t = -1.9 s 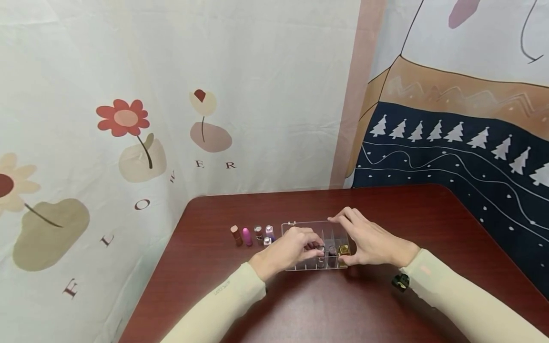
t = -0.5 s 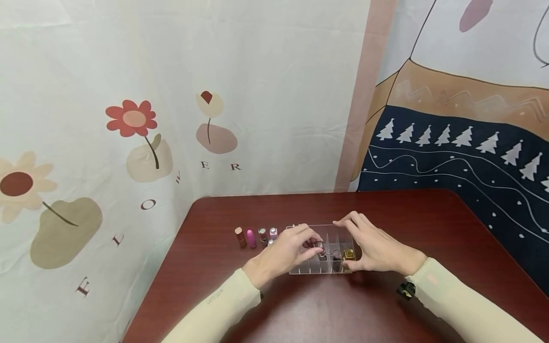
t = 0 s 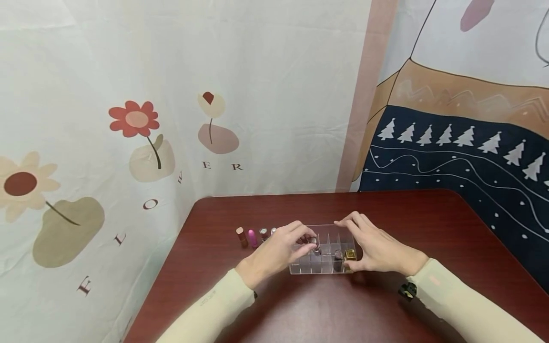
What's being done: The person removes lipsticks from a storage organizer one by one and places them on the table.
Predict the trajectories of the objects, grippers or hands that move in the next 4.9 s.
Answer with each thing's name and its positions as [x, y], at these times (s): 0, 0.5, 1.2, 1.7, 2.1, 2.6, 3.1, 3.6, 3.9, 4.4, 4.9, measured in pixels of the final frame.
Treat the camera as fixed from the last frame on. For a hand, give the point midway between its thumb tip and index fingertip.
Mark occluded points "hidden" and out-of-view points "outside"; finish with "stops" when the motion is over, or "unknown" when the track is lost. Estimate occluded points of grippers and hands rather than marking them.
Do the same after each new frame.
silver-capped brown lipstick: [316, 248] [304, 240] [287, 238] [277, 237] [269, 237] [261, 237] [260, 240] [262, 248] stops
left hand: [308, 244] [296, 240] [278, 234] [267, 232] [256, 231] [249, 232] [250, 236] [253, 244] [253, 246] [254, 244] [261, 241]

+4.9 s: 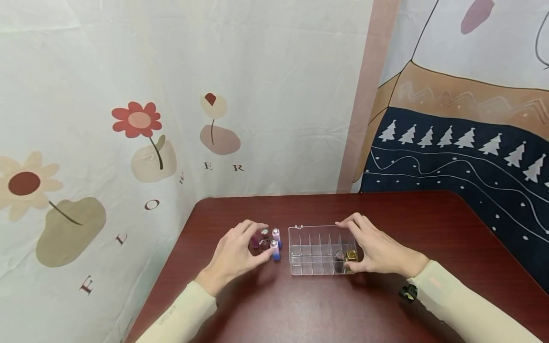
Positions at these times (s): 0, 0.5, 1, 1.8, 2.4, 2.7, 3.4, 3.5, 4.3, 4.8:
black lipstick: [339, 261] [339, 261] [339, 261] [339, 261] [340, 255] [338, 254] [336, 254] [335, 254] [322, 245] [308, 240]
left hand: [263, 241] [287, 244] [314, 252] [337, 256] [336, 257] [335, 256] [331, 249] [330, 248] [315, 240] [298, 236]

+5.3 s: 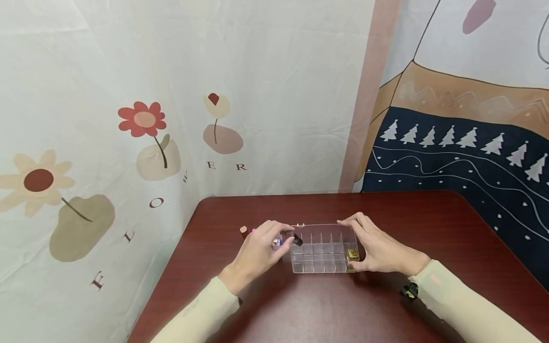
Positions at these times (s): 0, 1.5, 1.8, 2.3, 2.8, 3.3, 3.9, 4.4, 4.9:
black lipstick: [296, 239] [255, 239] [254, 240] [256, 246] stops
left hand: [284, 235] [244, 233] [243, 235] [245, 241] [246, 243] [248, 242] [247, 237] [259, 234] [276, 232]

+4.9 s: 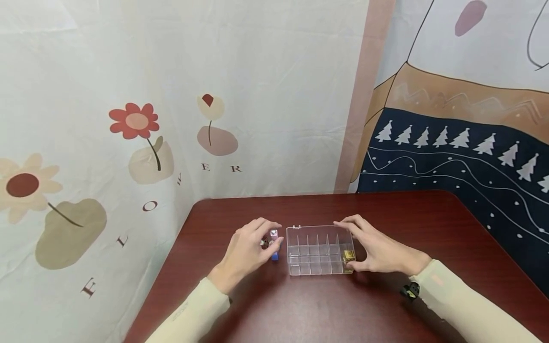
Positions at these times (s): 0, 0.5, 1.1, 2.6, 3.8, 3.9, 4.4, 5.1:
gold square lipstick: [348, 258] [348, 258] [348, 258] [349, 257] [343, 250] [340, 250] [320, 243] [297, 235]
left hand: [272, 234] [289, 233] [315, 242] [343, 258] [335, 249] [333, 247] [312, 241] [288, 234]

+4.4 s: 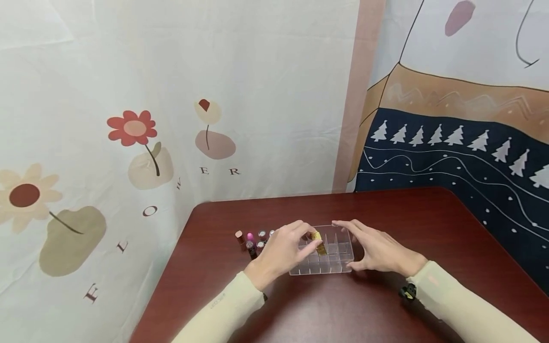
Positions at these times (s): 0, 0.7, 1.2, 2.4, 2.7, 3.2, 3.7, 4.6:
gold square lipstick: [318, 243] [296, 236] [274, 235] [241, 251] stops
left hand: [311, 241] [287, 235] [263, 233] [231, 248] [228, 249] [230, 248] [229, 247] [229, 239]

